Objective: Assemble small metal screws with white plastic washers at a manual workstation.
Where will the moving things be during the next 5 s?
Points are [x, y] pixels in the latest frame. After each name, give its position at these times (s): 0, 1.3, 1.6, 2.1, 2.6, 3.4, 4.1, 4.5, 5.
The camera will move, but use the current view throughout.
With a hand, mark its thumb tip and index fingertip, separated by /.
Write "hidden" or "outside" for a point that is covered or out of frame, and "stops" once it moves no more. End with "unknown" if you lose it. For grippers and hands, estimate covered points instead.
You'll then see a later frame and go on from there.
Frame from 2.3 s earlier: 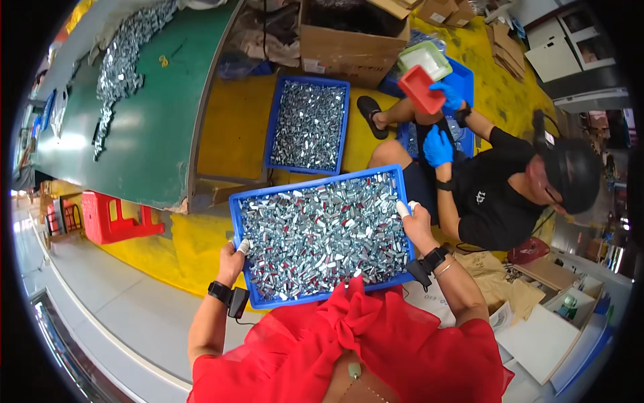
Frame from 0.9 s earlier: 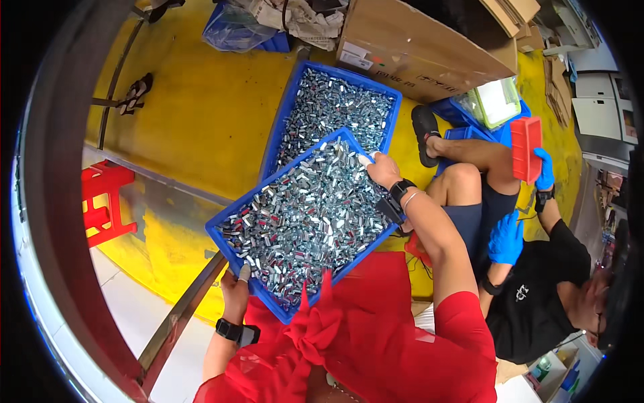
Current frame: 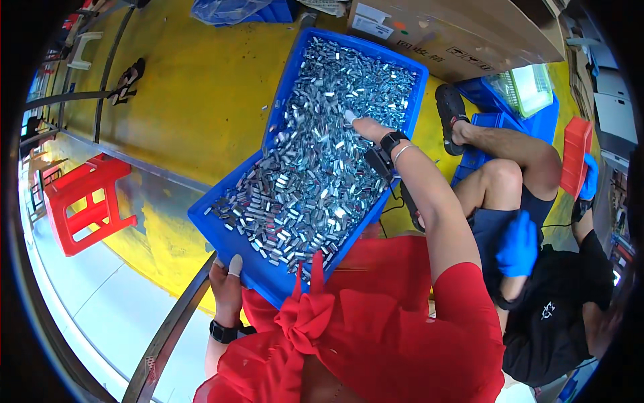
blue plastic tray: [292, 207] [290, 217] [289, 216] [287, 219] [289, 216] [303, 209] [289, 242] [271, 309] [261, 327]
load of small metal parts: [292, 201] [298, 202] [298, 201] [295, 204] [305, 200] [351, 180] hidden hidden hidden
left hand: [236, 255]/[240, 252] [235, 255]/[236, 252] [231, 250]/[228, 246] [228, 241]/[221, 231] [238, 241]/[230, 226] [292, 250]/[273, 245] [303, 317]/[265, 341] outside outside
right hand: [344, 116]/[355, 123] [366, 188]/[359, 192] [364, 194]/[356, 197] [345, 208]/[337, 207] [340, 215]/[334, 208] [345, 199]/[336, 195] [334, 219]/[320, 217] [352, 240]/[333, 235] [339, 257]/[322, 252]

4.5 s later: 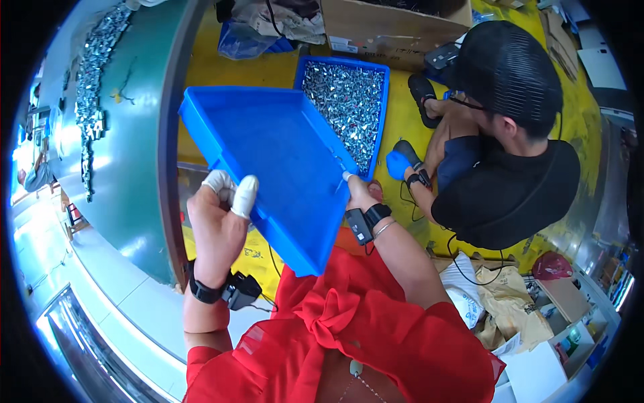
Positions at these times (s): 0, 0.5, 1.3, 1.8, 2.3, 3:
blue plastic tray: [274, 166] [271, 199] [175, 333] [121, 308] [77, 246] [75, 176]
left hand: [252, 178]/[237, 199] [258, 230]/[246, 248] [182, 371]/[180, 366] [153, 347]/[152, 343] [96, 280]/[98, 275] [91, 219]/[92, 211]
right hand: [339, 173]/[328, 175] [336, 192]/[326, 194] [266, 320]/[264, 298] [141, 315]/[143, 300] [128, 276]/[129, 269] [132, 244]/[135, 240]

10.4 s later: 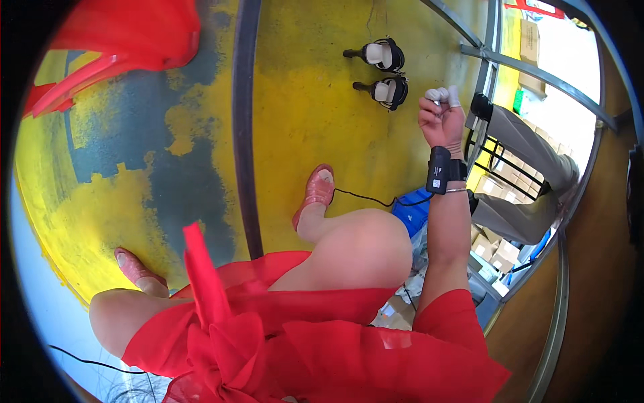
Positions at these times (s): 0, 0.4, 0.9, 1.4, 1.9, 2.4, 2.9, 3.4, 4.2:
handful of small metal parts: [439, 103] [435, 148] outside hidden hidden hidden outside outside outside
right hand: [455, 87]/[448, 97] [453, 113]/[434, 106] unknown

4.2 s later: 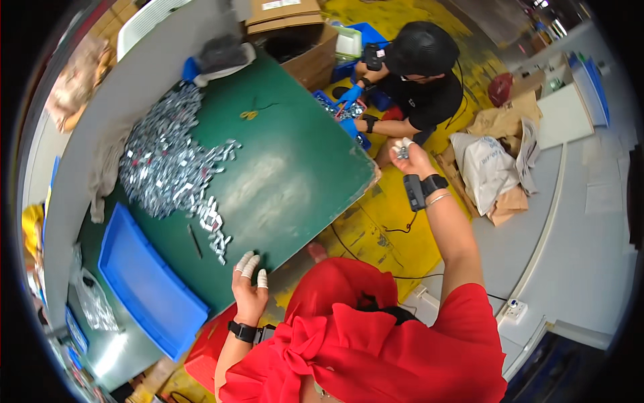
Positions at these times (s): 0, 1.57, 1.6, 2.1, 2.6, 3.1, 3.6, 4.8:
left hand: [264, 276]/[255, 258] [279, 265]/[268, 245] [279, 262]/[268, 242] [310, 336]/[311, 321] [355, 380]/[363, 367] [336, 354]/[340, 341] [330, 338]/[338, 329] [328, 345]/[335, 329]
right hand: [402, 138]/[397, 141] [410, 219]/[406, 231] [416, 240]/[414, 252] [428, 348]/[421, 347] [425, 341]/[404, 346] [399, 311]/[388, 322] [396, 297]/[383, 307] [398, 300]/[392, 312]

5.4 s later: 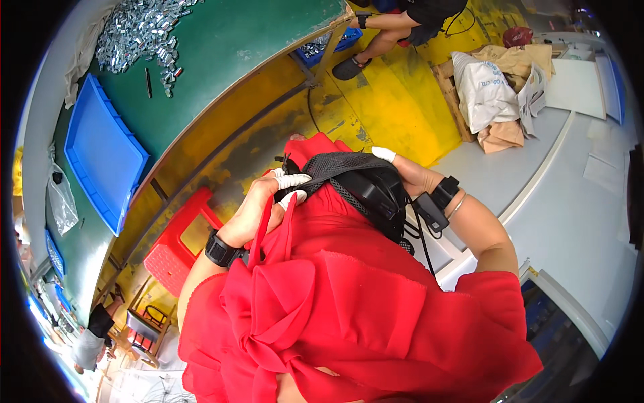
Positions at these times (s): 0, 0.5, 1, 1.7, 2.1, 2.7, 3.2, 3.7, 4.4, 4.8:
left hand: [299, 197]/[307, 181] [297, 193]/[302, 178] [284, 187]/[287, 172] [260, 186]/[263, 170] [264, 184]/[266, 167] [270, 191]/[274, 168] [258, 188]/[270, 181] [269, 202]/[266, 175] [234, 246]/[234, 237] [206, 236]/[210, 229]
right hand: [375, 151]/[359, 167] [365, 146]/[351, 166] [353, 140]/[341, 158] [326, 125]/[318, 151] [328, 119]/[319, 142] [329, 116]/[341, 144] [330, 123]/[340, 140] [335, 124]/[341, 135] [258, 172]/[272, 173] [252, 198]/[269, 198]

